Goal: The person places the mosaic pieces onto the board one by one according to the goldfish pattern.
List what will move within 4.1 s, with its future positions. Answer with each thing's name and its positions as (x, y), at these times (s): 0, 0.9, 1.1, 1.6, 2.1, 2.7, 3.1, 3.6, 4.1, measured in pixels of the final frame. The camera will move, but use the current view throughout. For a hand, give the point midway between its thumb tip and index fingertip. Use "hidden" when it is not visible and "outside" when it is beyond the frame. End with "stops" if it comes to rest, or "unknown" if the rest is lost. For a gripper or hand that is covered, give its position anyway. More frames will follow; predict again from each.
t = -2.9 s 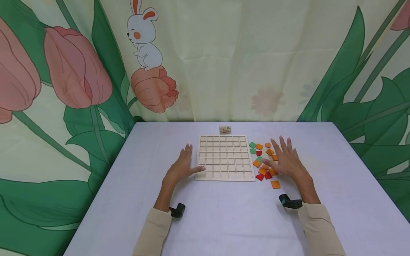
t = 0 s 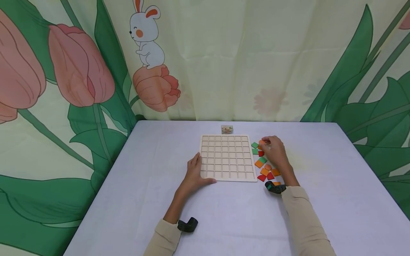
round salmon-orange mosaic piece: (262, 143) (222, 149) (217, 150) (208, 149) (205, 148) stops
right hand: (264, 142) (223, 149) (218, 151) (208, 149) (206, 148) (206, 148) (206, 148) (206, 148) (210, 147)

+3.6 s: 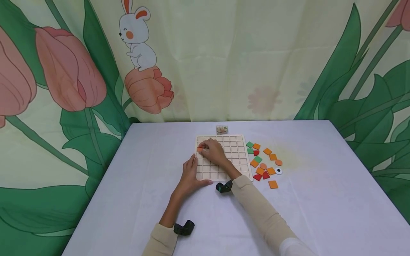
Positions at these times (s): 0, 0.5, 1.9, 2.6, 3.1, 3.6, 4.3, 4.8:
round salmon-orange mosaic piece: (263, 166) (263, 166) (263, 166) (262, 164) (263, 164) (260, 160) (231, 162) (213, 162)
right hand: (201, 149) (205, 148) (266, 162) (264, 165) (265, 165) (261, 161) (233, 162) (216, 163)

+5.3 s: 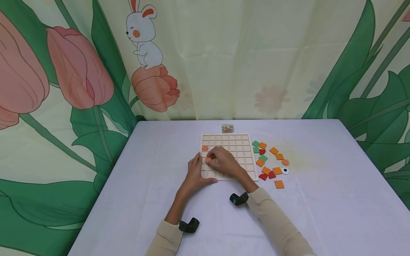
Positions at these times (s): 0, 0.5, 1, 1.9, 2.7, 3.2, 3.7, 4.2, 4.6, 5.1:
right hand: (210, 160) (207, 160) (207, 159) (208, 159) (210, 156) (227, 148) (262, 142) (281, 151) (289, 162) (291, 162)

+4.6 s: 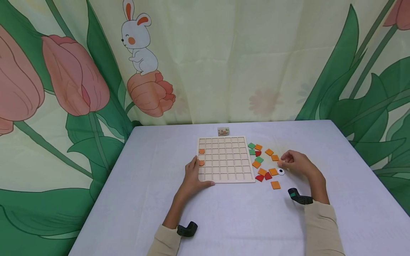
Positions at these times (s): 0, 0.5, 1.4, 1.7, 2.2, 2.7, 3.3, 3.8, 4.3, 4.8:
round salmon-orange mosaic piece: (281, 164) (282, 160) (279, 156) (267, 155) (248, 159) (219, 164) (208, 169) stops
right hand: (283, 163) (285, 162) (281, 157) (270, 156) (250, 159) (221, 165) (209, 170) stops

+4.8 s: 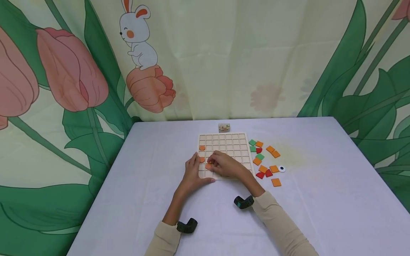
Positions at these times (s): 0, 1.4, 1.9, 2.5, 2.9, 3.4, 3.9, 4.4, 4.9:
red quarter-circle mosaic piece: (259, 150) (259, 150) (259, 150) (262, 149) (261, 149) (262, 150) (253, 147) (231, 149) (218, 149)
right hand: (211, 167) (259, 151) (262, 151) (264, 151) (263, 151) (265, 151) (256, 148) (233, 149) (220, 149)

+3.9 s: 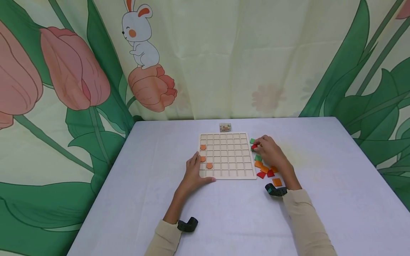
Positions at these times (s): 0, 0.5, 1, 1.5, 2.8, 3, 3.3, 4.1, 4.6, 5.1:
red quarter-circle mosaic piece: (254, 147) (232, 149) (219, 148) stops
right hand: (257, 148) (234, 149) (221, 149) (218, 148) (219, 147) (221, 146) (230, 143) (261, 141) stops

